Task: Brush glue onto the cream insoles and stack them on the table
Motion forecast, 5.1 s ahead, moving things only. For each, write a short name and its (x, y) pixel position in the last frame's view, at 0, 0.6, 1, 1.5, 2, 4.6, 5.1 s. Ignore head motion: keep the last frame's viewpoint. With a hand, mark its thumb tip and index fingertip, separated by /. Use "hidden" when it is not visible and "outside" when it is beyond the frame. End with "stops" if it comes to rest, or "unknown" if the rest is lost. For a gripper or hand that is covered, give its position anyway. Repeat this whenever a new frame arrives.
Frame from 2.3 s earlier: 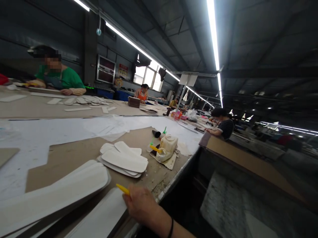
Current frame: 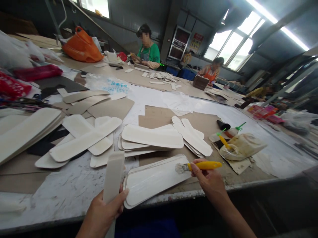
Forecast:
yellow-handled glue brush: (200, 167) (198, 168) (152, 182) (187, 174) (147, 173) (200, 160) (211, 167)
bunch of cream strips: (113, 182) (109, 185) (123, 195) (156, 217) (134, 233) hidden (89, 193)
cream insole: (157, 180) (157, 180) (157, 180) (157, 180) (157, 180) (157, 180) (170, 177)
single cream strip: hidden hidden hidden (174, 192) (161, 184) (158, 182) (170, 174)
left hand: (131, 186)/(124, 190) (118, 189)/(122, 200) (140, 206)/(142, 206) (157, 234)/outside (117, 220)/(127, 207) unknown
right hand: (191, 164)/(191, 166) (184, 168)/(181, 175) (131, 191)/(138, 192) (172, 173)/(174, 180) (145, 185)/(154, 185) (193, 162)/(196, 167) (195, 164)/(200, 172)

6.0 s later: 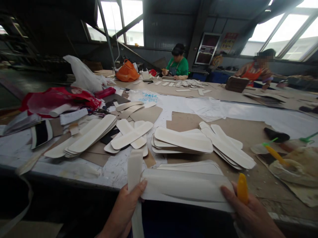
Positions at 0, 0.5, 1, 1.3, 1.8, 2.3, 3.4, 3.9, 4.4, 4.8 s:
yellow-handled glue brush: (242, 194) (240, 187) (227, 177) (220, 171) (195, 176) (219, 176) (181, 175) (186, 179) (211, 172) (168, 170)
bunch of cream strips: (135, 177) (137, 168) (148, 168) (149, 170) (151, 171) (150, 172) (158, 179) (161, 181) (164, 207) (148, 173)
cream insole: (186, 188) (184, 181) (184, 141) stops
single cream strip: (186, 187) (184, 181) (184, 141) stops
single cream strip: hidden hidden hidden hidden hidden hidden hidden hidden (212, 202) (199, 195)
left hand: (148, 180)/(150, 182) (149, 169)/(149, 177) (159, 173)/(154, 177) (160, 174)/(155, 179) (160, 176)/(156, 184) (159, 176)/(156, 186) (167, 184)/(168, 200) (170, 184)/(173, 191) (165, 204)/(163, 211) (158, 177)/(155, 181)
right hand: (220, 185)/(223, 199) (222, 179)/(225, 191) unknown

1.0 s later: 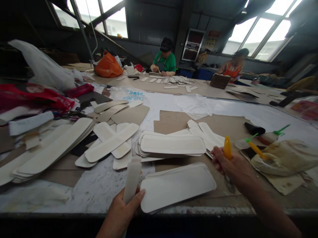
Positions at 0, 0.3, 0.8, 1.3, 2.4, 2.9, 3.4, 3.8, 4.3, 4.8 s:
yellow-handled glue brush: (219, 186) (211, 182) (184, 187) (209, 183) (168, 193) (174, 197) (202, 183) (156, 182) (152, 183) (152, 183)
bunch of cream strips: (132, 182) (133, 185) (136, 187) (134, 187) (141, 200) (144, 204) (150, 234) (131, 189) (134, 184) (136, 182)
single cream strip: hidden hidden hidden hidden hidden hidden (205, 220) (190, 208) (180, 195) (175, 198)
left hand: (145, 187)/(140, 192) (146, 188)/(141, 194) (145, 191)/(142, 201) (145, 191)/(142, 204) (152, 207)/(155, 226) (155, 209)/(160, 212) (151, 232)/outside (143, 193)/(140, 197) (146, 190)/(142, 198) (147, 189)/(143, 195)

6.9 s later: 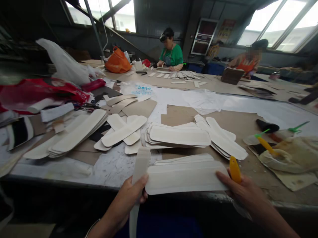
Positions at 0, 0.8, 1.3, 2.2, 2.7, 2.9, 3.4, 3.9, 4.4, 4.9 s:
yellow-handled glue brush: (236, 177) (235, 188) (235, 189) (231, 190) (227, 190) (229, 187) (225, 175) stops
bunch of cream strips: (140, 173) (136, 179) (136, 174) (139, 172) (139, 172) (138, 171) (142, 168) (140, 168) stops
cream insole: (187, 178) (184, 185) (182, 183) (182, 186) (179, 185) (180, 184) (179, 177) (182, 177) (181, 177) (176, 175)
single cream strip: (187, 178) (184, 184) (181, 183) (180, 186) (178, 185) (179, 184) (179, 177) (182, 177) (181, 177) (177, 174)
right hand: (217, 173)/(227, 185) (218, 179)/(220, 190) (223, 176)/(222, 189) (216, 185)/(215, 195) (209, 186)/(214, 193) (213, 182)/(215, 192) (211, 172)/(214, 181) (210, 173)/(219, 190) (211, 172)/(218, 189) (222, 174)/(217, 176)

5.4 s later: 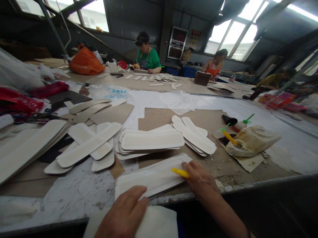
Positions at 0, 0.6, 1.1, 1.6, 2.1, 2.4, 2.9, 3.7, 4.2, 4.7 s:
yellow-handled glue brush: (181, 173) (175, 185) (163, 214) (188, 167) (188, 164) (201, 166) (208, 171) (177, 196) (194, 176) (193, 171)
bunch of cream strips: (130, 196) (159, 208) (108, 207) (157, 212) stops
single cream strip: (153, 180) (157, 180) (156, 183) (157, 187) (158, 187) (158, 186) (159, 186) (159, 188) (155, 179) (154, 178)
right hand: (192, 175)/(183, 167) (184, 175)/(179, 179) (165, 196)/(164, 198) (179, 159)/(177, 168) (178, 155)/(179, 164) (190, 156)/(192, 164) (194, 160)/(195, 168) (176, 195)/(174, 184) (182, 172)/(183, 179) (190, 173)/(191, 176)

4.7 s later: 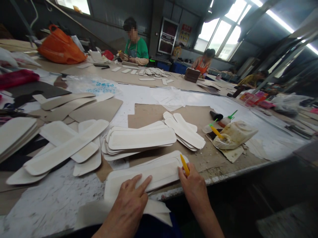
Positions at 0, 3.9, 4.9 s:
yellow-handled glue brush: (185, 167) (181, 194) (151, 229)
bunch of cream strips: (149, 210) (115, 235) outside
cream insole: (144, 176) (118, 191) (71, 221)
single cream strip: (147, 177) (118, 190) (73, 219)
left hand: (138, 197)/(144, 203) (136, 214)/(135, 218) (135, 210)/(139, 202)
right hand: (182, 169)/(183, 172) (167, 181)/(166, 190) (158, 203)/(150, 199)

